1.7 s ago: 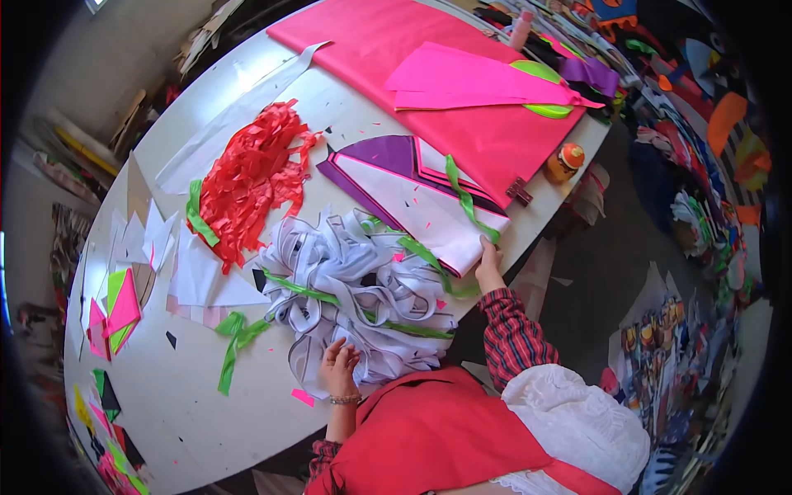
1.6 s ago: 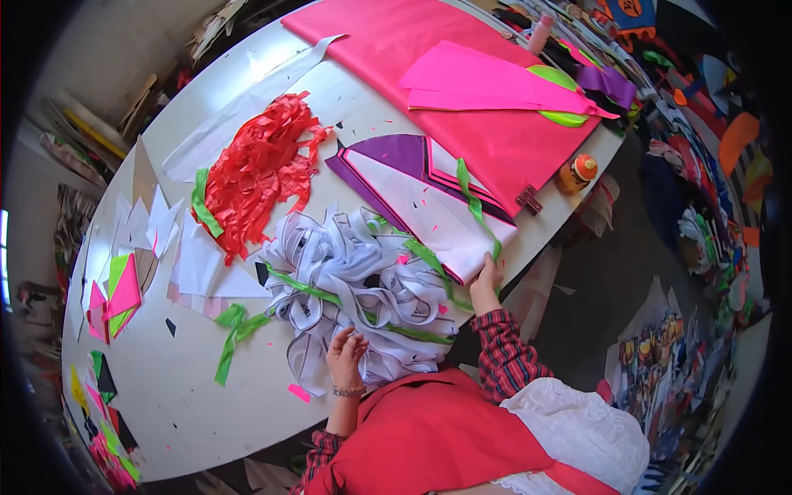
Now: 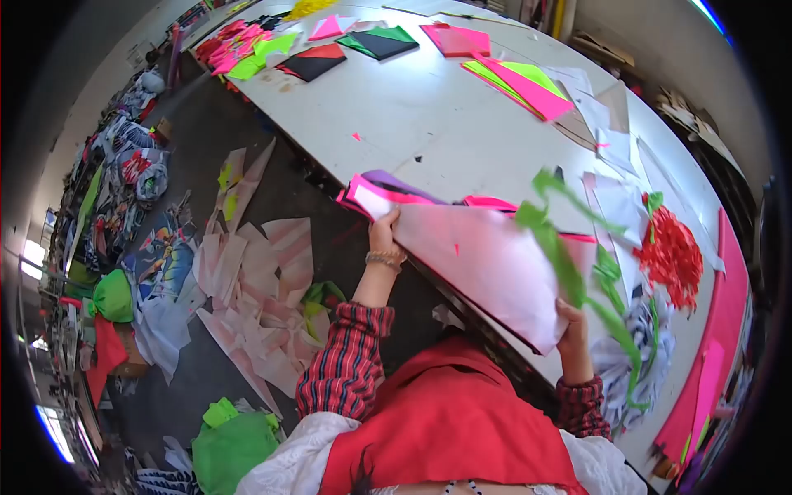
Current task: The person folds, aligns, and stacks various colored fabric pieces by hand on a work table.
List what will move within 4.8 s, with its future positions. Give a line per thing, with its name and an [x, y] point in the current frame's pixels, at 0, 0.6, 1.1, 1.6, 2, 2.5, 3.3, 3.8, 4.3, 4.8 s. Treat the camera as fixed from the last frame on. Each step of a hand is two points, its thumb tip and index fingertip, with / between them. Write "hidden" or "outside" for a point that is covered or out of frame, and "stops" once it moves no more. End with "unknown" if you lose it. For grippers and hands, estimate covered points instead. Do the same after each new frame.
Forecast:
purple-topped stack of fabric panels: [483, 245] [387, 125] [368, 114] [374, 126] [372, 126] [375, 105] [374, 114] [440, 142] [501, 155] [501, 174]
long green fabric ribbon: [557, 247] [410, 81] [371, 71] [495, 193] [387, 68] stops
left hand: [395, 210]/[401, 209] [328, 88]/[332, 89] [322, 88]/[325, 92] [325, 97]/[326, 104] [315, 97]/[318, 100] [302, 89]/[309, 87] [317, 91]/[319, 96] [376, 62]/[377, 66] [442, 74]/[444, 79] [428, 100]/[429, 105]
right hand: [557, 309]/[555, 292] [430, 132]/[433, 129] [385, 112]/[388, 115] [532, 195]/[537, 203] [400, 91]/[405, 77] [321, 95]/[326, 84] [382, 91]/[386, 90] [533, 209]/[533, 211] [584, 257]/[585, 261] [575, 269]/[577, 273]

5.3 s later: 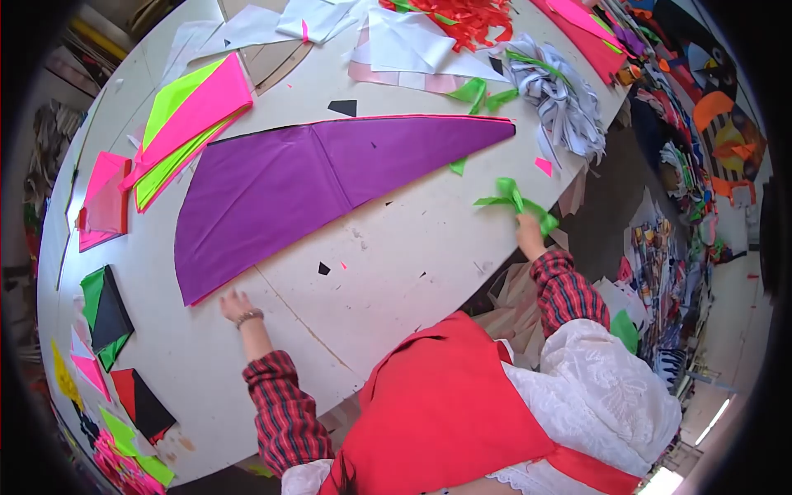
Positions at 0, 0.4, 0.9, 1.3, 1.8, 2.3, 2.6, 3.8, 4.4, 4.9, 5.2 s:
purple-topped stack of fabric panels: [309, 183] [309, 183] [309, 183] [309, 183] [313, 179] [319, 173] [323, 176] [333, 164] stops
long green fabric ribbon: [517, 204] [589, 200] [573, 86] [545, 70] stops
left hand: [228, 292]/[227, 291] [298, 357]/[287, 352] [425, 283]/[412, 279] [398, 220]/[388, 223] [368, 182]/[367, 185] [375, 187]/[362, 166] [378, 191]/[374, 165] [502, 198]/[499, 181] [593, 94]/[590, 87] [603, 43]/[596, 41] [578, 28]/[575, 28]
right hand: [518, 225]/[517, 215] [603, 166]/[601, 164] [587, 53]/[582, 49] [488, 107]/[480, 102] [456, 117]/[445, 100] [423, 159]/[408, 145] [419, 152]/[416, 148] [606, 189]/[605, 180] [635, 82]/[633, 69] [610, 30]/[604, 20] [581, 21]/[576, 13]

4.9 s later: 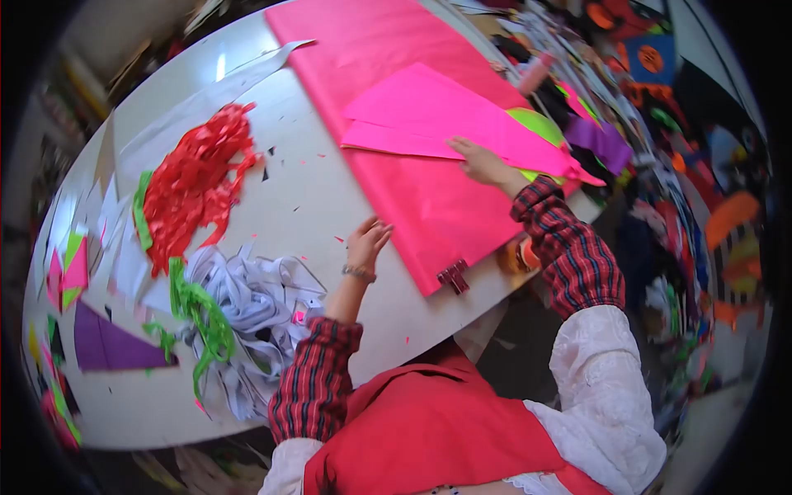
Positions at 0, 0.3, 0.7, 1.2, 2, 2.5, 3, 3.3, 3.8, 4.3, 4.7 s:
stack of neon pink fabric panels: [452, 124] [437, 127] [433, 125] [435, 125] [333, 96] outside outside outside [116, 475] [82, 404] [102, 417]
left hand: [380, 226]/[378, 218] [401, 169]/[400, 168] [387, 132]/[378, 141] [381, 123]/[380, 126] [356, 49]/[344, 35] unknown
right hand: [463, 164]/[447, 142] [450, 138]/[443, 122] [444, 140]/[442, 119] unknown

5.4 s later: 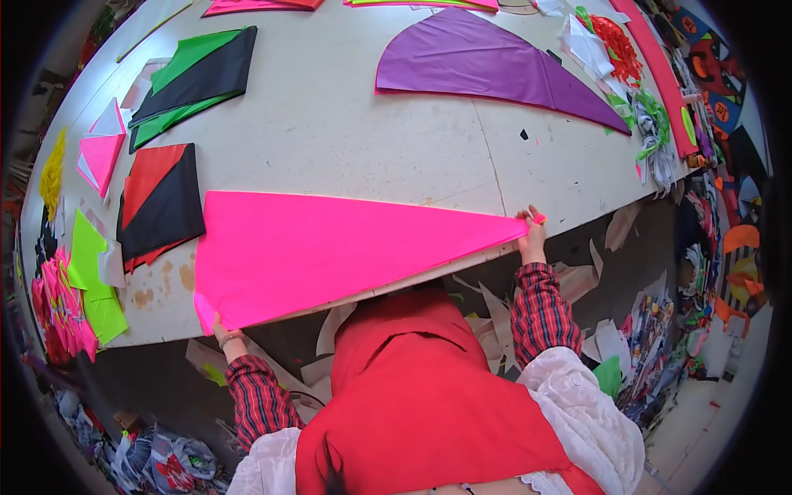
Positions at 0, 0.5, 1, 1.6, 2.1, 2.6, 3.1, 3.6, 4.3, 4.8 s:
purple-topped stack of fabric panels: [489, 68] [489, 68] [488, 65] [479, 69] [478, 71] [479, 71] [480, 72] [478, 73] [477, 80] [494, 73]
stack of neon pink fabric panels: [334, 250] [321, 235] stops
stack of black fabric panels: hidden hidden [403, 72] [405, 54] [413, 43] [422, 37] stops
left hand: [224, 314]/[220, 310] [262, 280]/[246, 274] [429, 110]/[425, 101] [416, 69]/[412, 74] [422, 71]/[423, 73] [419, 74]/[420, 75] [420, 72]/[419, 72] [418, 61]/[398, 70] [412, 55]/[400, 68] [464, 7]/[458, 10]
right hand: [526, 215]/[531, 205] [434, 94]/[428, 83] [427, 70]/[427, 67] [430, 62]/[429, 66] [431, 64]/[429, 68] [431, 63]/[428, 65] [433, 61]/[430, 64] [434, 55]/[426, 48] [445, 52]/[432, 41] [502, 62]/[478, 63]

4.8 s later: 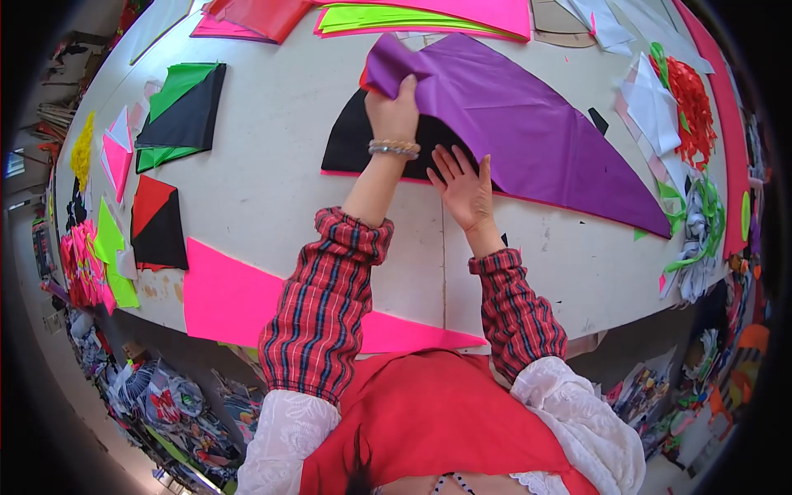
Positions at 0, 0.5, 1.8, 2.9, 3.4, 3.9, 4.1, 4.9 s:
purple-topped stack of fabric panels: [514, 124] [379, 108] [375, 208] [307, 265] stops
stack of neon pink fabric panels: [260, 303] [260, 303] [274, 331] [254, 318] [268, 325] [273, 325] [279, 322] [257, 325]
left hand: [409, 80]/[404, 80] [61, 230]/[62, 140] [210, 301]/[199, 299] [235, 299]/[232, 288] stops
right hand: [481, 157]/[449, 149] [592, 176]/[589, 168] [559, 303]/[576, 296] [291, 341]/[289, 328] [358, 349]/[344, 339] [384, 362]/[377, 348] [336, 370]/[331, 357] [310, 356]/[316, 349]

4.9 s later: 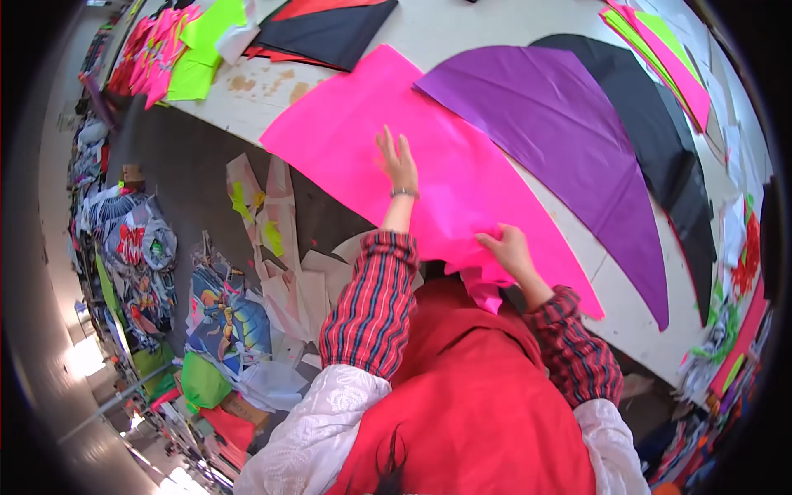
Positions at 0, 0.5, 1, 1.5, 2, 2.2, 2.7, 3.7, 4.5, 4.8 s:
purple-topped stack of fabric panels: [563, 136] [563, 136] [563, 136] [570, 137] [578, 147] stops
stack of neon pink fabric panels: [427, 173] [415, 168] [451, 180] [413, 163] [361, 126] [362, 126] [378, 129] [493, 200] [531, 216] [523, 215]
left hand: [406, 137]/[388, 127] [407, 167]/[392, 145] [410, 167]/[395, 146] [408, 168]/[392, 145] [350, 128]/[336, 110] [325, 100]/[314, 89] [351, 104]/[345, 100] [522, 276]/[548, 260] [560, 280]/[568, 271] [578, 256]/[571, 269]
right hand: [485, 239]/[490, 237] [536, 229]/[535, 224] [593, 282]/[588, 279] [519, 155]/[510, 123] [404, 108]/[394, 83] [389, 145]/[396, 114] [404, 161]/[417, 122] [579, 269]/[594, 252] [576, 280]/[591, 263] [577, 279]/[589, 265]

